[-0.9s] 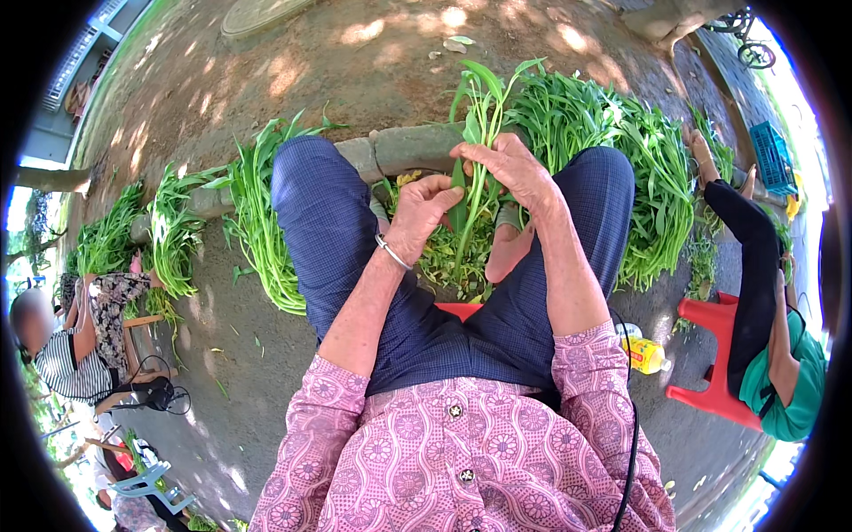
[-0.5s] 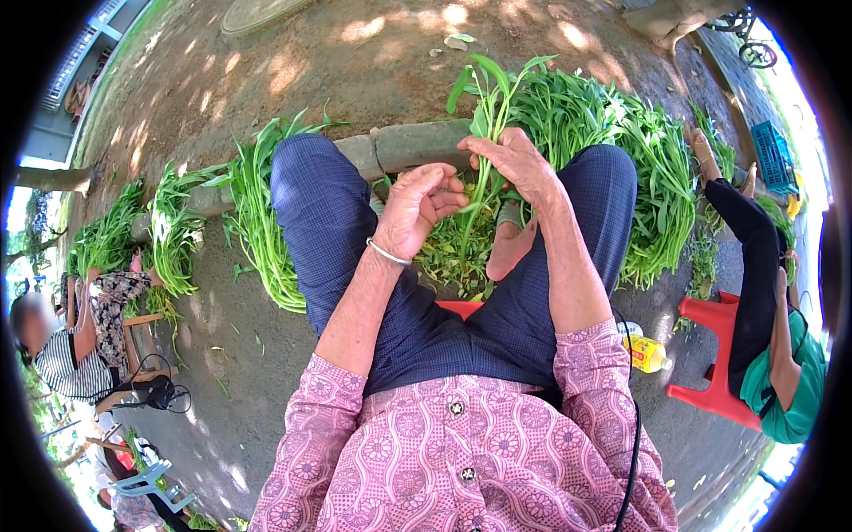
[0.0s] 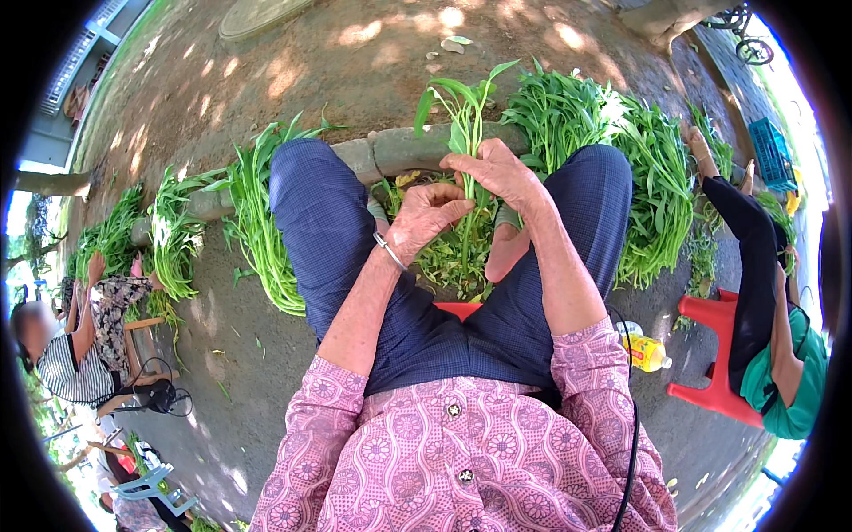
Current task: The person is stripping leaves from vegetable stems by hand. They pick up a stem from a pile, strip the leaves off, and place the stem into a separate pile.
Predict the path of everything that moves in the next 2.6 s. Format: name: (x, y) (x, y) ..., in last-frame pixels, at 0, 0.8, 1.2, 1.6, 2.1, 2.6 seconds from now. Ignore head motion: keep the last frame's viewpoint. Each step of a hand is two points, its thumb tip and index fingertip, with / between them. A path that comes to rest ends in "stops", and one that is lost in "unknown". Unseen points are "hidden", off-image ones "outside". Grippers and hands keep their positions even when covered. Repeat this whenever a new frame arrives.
leafy green water spinach stems: (470, 149) (385, 134) (382, 137) (375, 140) stops
left hand: (475, 205)/(471, 205) (388, 129)/(406, 131) (384, 129)/(396, 133) (367, 128)/(379, 133) (383, 134)/(390, 140) (391, 142)/(400, 149)
right hand: (449, 164)/(455, 176) (476, 142)/(463, 144) (470, 138)/(450, 159) (463, 165)/(463, 176) (433, 182)/(439, 169) (428, 174)/(431, 165)

